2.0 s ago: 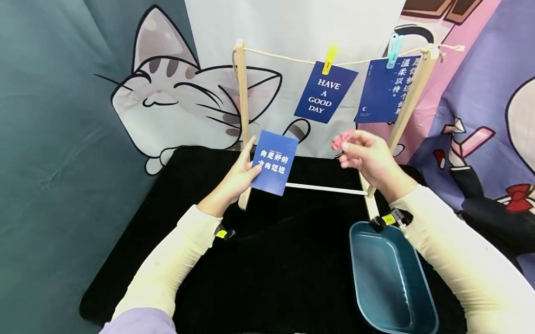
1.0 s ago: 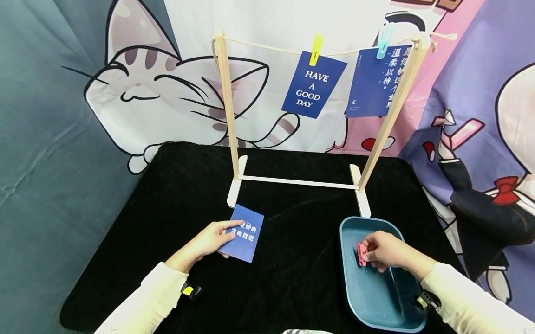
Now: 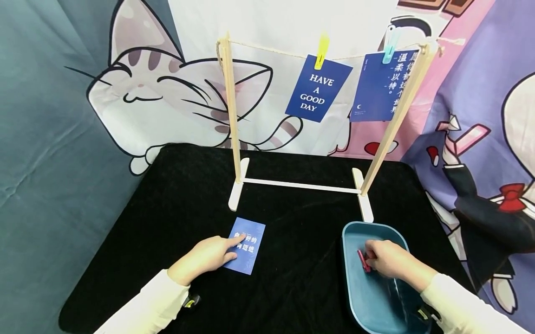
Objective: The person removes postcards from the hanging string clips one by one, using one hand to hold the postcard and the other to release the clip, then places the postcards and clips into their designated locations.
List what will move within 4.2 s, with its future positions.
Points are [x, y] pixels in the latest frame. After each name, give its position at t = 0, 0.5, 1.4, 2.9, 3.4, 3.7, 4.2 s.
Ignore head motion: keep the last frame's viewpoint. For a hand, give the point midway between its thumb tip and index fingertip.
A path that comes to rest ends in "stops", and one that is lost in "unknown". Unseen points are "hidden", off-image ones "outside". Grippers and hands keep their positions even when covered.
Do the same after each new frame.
blue postcard with horizontal Chinese text: [245, 246] [230, 268] stops
blue HAVE A GOOD DAY postcard: [318, 89] [318, 89] [318, 89] [317, 93] [315, 94] [312, 101] [293, 135]
yellow clothespin: [322, 53] [322, 53] [322, 53] [320, 47] [323, 37] [325, 60] [330, 128]
left hand: [240, 247] [238, 243] [273, 146] [307, 93] [304, 92] [300, 90] [286, 129]
right hand: [370, 264] [368, 268] [336, 151] [334, 24] [341, 14] [337, 38] [330, 122]

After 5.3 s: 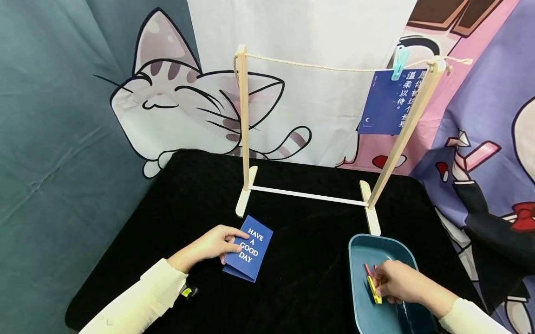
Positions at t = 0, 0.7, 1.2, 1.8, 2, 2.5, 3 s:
yellow clothespin: [374, 289] [378, 307] [379, 308] [383, 309] stops
left hand: [244, 246] [241, 258] [240, 253] [250, 228] [263, 209] [321, 160] [358, 115]
right hand: [378, 295] [383, 310] [381, 305] [392, 264] [400, 219] [420, 99] [412, 42]

